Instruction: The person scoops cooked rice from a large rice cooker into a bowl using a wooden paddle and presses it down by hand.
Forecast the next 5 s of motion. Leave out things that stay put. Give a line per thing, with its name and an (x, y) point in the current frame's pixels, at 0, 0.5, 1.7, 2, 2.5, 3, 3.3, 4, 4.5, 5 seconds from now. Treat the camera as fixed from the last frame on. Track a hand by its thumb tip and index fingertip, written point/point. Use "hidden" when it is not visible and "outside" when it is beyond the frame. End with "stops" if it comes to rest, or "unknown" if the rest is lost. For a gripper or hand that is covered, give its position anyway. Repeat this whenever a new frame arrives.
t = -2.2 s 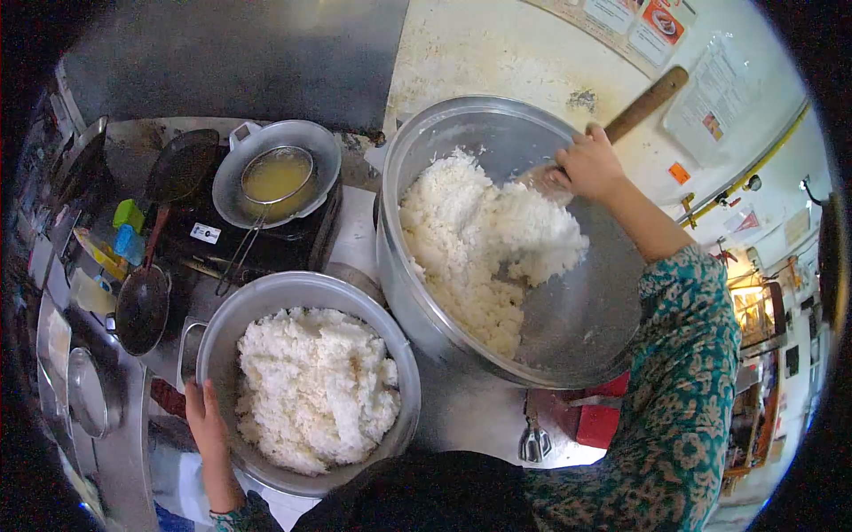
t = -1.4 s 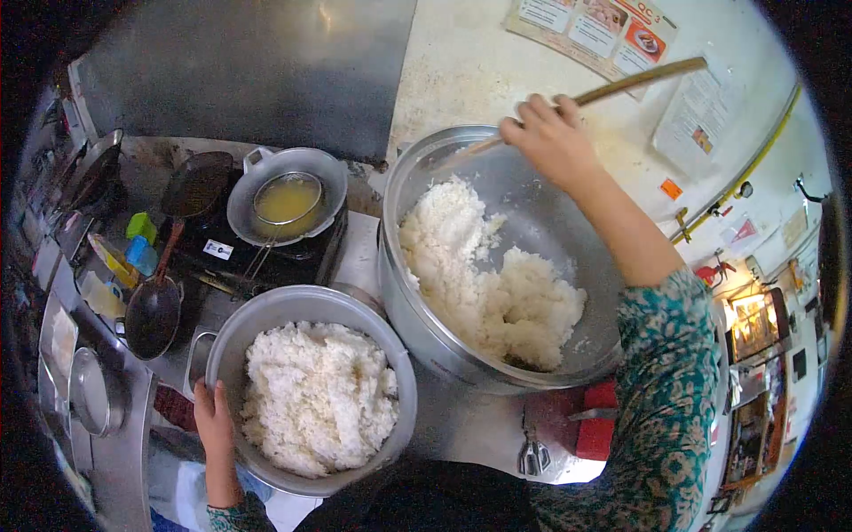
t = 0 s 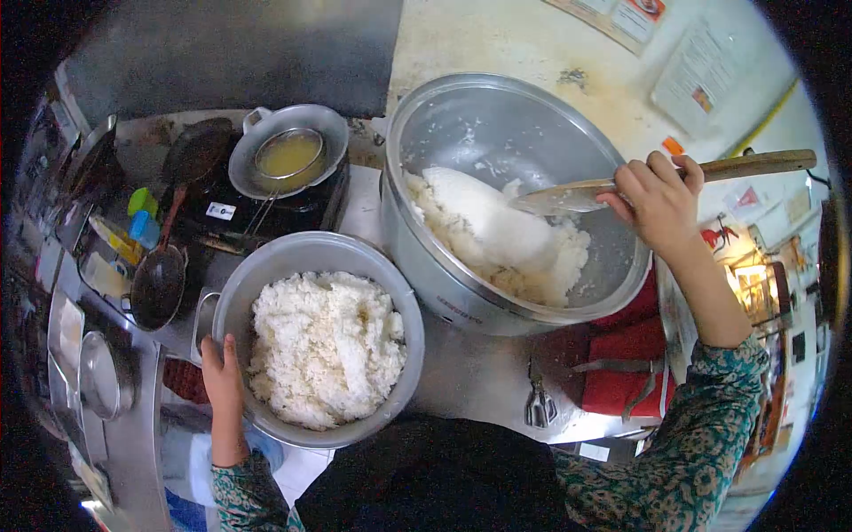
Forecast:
wooden rice paddle: (646, 182) (625, 147) (674, 165) (670, 156) (701, 135) (629, 142) (614, 152) (585, 155) (611, 65) (534, 134)
right hand: (607, 197)/(627, 183) (596, 179)/(618, 152) (744, 127)/(758, 90) (722, 99)/(748, 62) unknown

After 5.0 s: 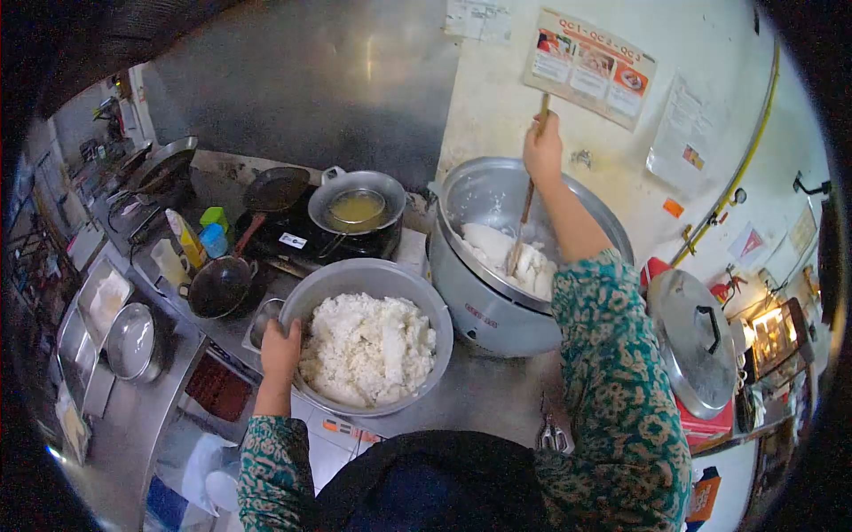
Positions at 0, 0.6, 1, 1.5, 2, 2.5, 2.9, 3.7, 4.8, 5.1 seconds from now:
wooden rice paddle: (530, 189) (541, 172) (571, 95) (545, 133) (518, 166) (530, 125) (518, 158) (674, 219) (616, 285) (595, 293)
left hand: (295, 322)/(276, 321) (298, 322)/(280, 323) (295, 322)/(277, 321) (296, 319)/(280, 321) (295, 313)/(281, 318) (295, 317)/(278, 320) (295, 318)/(279, 324) (302, 315)/(288, 301) (520, 411)/(592, 417) (550, 425)/(592, 422)
right hand: (535, 125)/(542, 114) (571, 96)/(580, 88) (596, 22)/(600, 24) (569, 59)/(579, 60) (535, 95)/(546, 93) (537, 59)/(542, 59) (533, 87)/(543, 82) (745, 152)/(736, 139) (665, 253)/(669, 262) (649, 284)/(657, 287)

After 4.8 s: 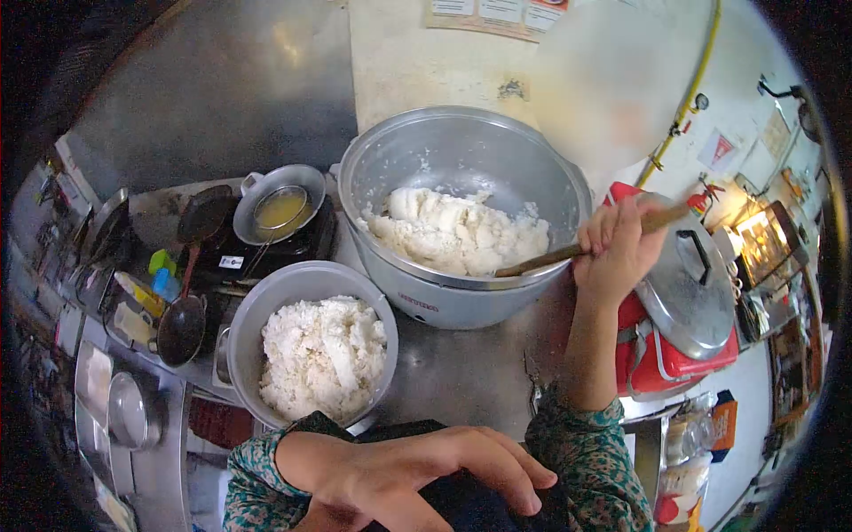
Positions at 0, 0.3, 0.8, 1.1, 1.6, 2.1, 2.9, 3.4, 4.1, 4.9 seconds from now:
wooden rice paddle: (566, 254) (539, 269) (519, 280) (504, 280) (469, 277) (451, 272) (443, 270) (458, 268) (478, 253) (402, 340)
grey bowl of rice: (313, 348) (313, 348) (313, 348) (296, 358) stops
left hand: outside outside outside (242, 372)/(217, 360) (248, 379)/(228, 366) stops
right hand: (629, 199)/(636, 210) (612, 244)/(623, 246) (621, 235)/(611, 262) (544, 294)/(545, 280) (497, 304)/(492, 278) (476, 296)/(486, 305) (465, 296)/(481, 303) (463, 291)/(477, 295) (491, 331)/(505, 326) (499, 409)/(497, 389)

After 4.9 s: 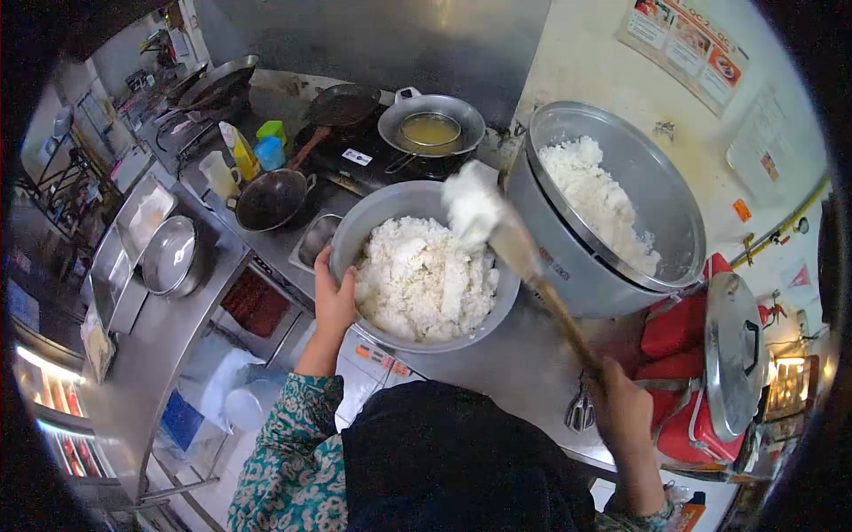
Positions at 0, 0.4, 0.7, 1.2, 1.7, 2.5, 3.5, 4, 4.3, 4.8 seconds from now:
wooden rice paddle: (543, 290) (511, 272) (519, 268) (740, 161) (691, 197) (624, 201) (665, 225) (521, 249) (620, 133) (665, 196)
right hand: (596, 385)/(603, 366) (552, 312)/(550, 292) (517, 281)/(517, 263) (731, 177)/(745, 159) (661, 197)/(673, 194) (596, 207)/(597, 200) (659, 213)/(656, 204) (504, 231)/(506, 221) (599, 138)/(617, 121) (644, 193)/(656, 183)

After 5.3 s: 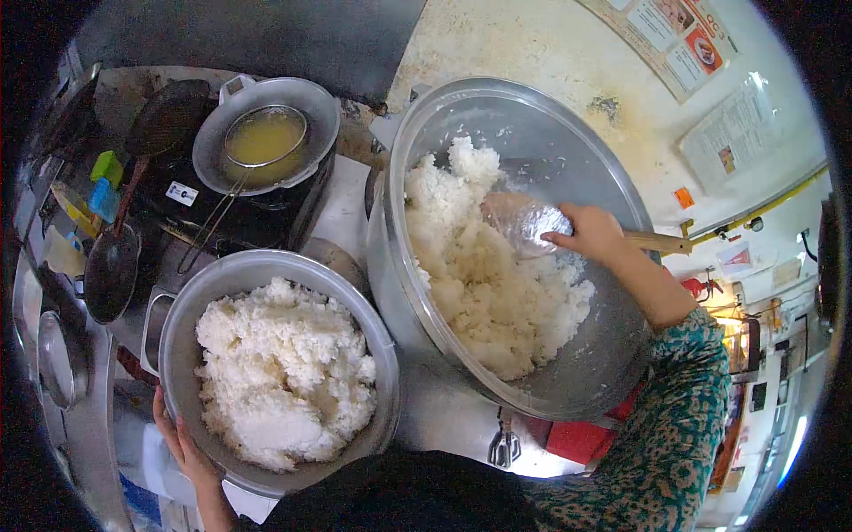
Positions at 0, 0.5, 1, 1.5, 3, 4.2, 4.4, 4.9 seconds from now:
wooden rice paddle: (580, 231) (565, 277) (605, 287) (570, 251) (342, 437) outside outside (662, 250)
grey bowl of rice: (280, 374) (277, 375) (276, 378) (277, 380) (236, 435) (230, 444) (245, 434) (279, 387)
left hand: (175, 418)/(157, 390) (174, 422)/(160, 391) (175, 422)/(158, 393) (175, 424)/(159, 395) (173, 436)/(148, 408) (178, 437)/(146, 409) (176, 435)/(141, 405) (172, 417)/(141, 391)
right hand: (546, 239)/(564, 218) (517, 290)/(532, 267) (570, 298)/(578, 280) (523, 253)/(537, 238) (341, 422)/(331, 405) outside/(328, 523) outside (627, 253)/(638, 244)

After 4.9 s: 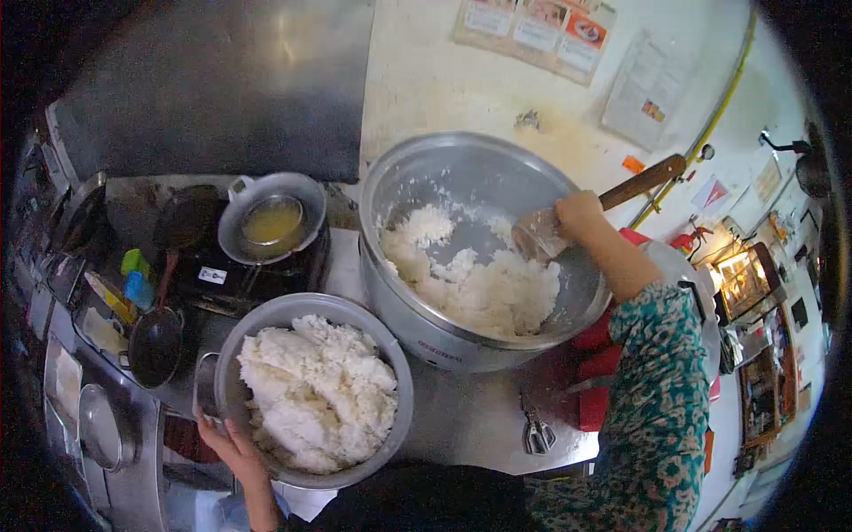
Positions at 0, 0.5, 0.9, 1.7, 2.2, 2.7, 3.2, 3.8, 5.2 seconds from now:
wooden rice paddle: (592, 207) (555, 234) (525, 261) (556, 239) (544, 247) (381, 403) (386, 424) (572, 212) (537, 231)
grey bowl of rice: (314, 391) (316, 390) (315, 385) (313, 386) (300, 399) (288, 416) (294, 411) (314, 387) (312, 389)
right hand: (563, 222)/(571, 212) (531, 260)/(534, 241) (492, 272)/(492, 266) (545, 218)/(542, 230) (547, 214)/(543, 232) (373, 397)/(365, 380) (391, 425)/(383, 411) (533, 214)/(545, 199) (510, 228)/(515, 224)

